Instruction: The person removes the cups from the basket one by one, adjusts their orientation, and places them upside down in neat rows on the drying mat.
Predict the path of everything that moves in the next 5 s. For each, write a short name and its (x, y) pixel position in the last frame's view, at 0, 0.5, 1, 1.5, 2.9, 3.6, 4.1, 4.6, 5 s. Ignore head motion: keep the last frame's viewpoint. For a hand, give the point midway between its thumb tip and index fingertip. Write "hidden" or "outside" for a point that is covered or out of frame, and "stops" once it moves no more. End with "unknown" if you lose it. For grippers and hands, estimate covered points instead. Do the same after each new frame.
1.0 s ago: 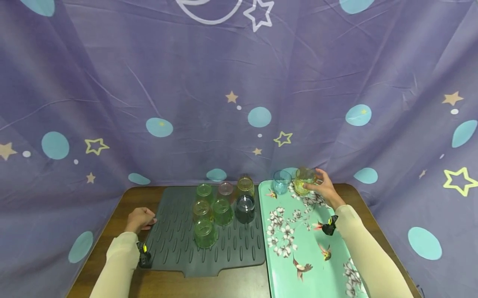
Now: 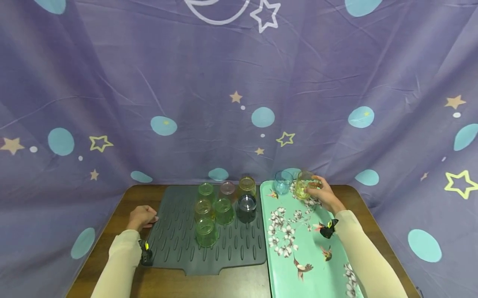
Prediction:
yellow glass cup: (305, 185) (310, 185) (300, 178) (266, 190) (226, 231) stops
right hand: (304, 183) (311, 179) (301, 170) (261, 187) (220, 234) (218, 233) (216, 232) (223, 202) (268, 159)

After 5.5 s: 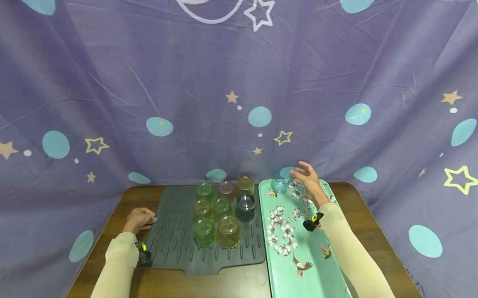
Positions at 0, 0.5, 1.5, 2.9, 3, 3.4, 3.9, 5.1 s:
light blue glass cup: (281, 182) (281, 182) (282, 181) (288, 173) (283, 174) (262, 198) (253, 224) (251, 231)
right hand: (290, 166) (284, 174) (279, 179) (283, 166) (277, 168) (254, 200) (246, 225) (244, 231)

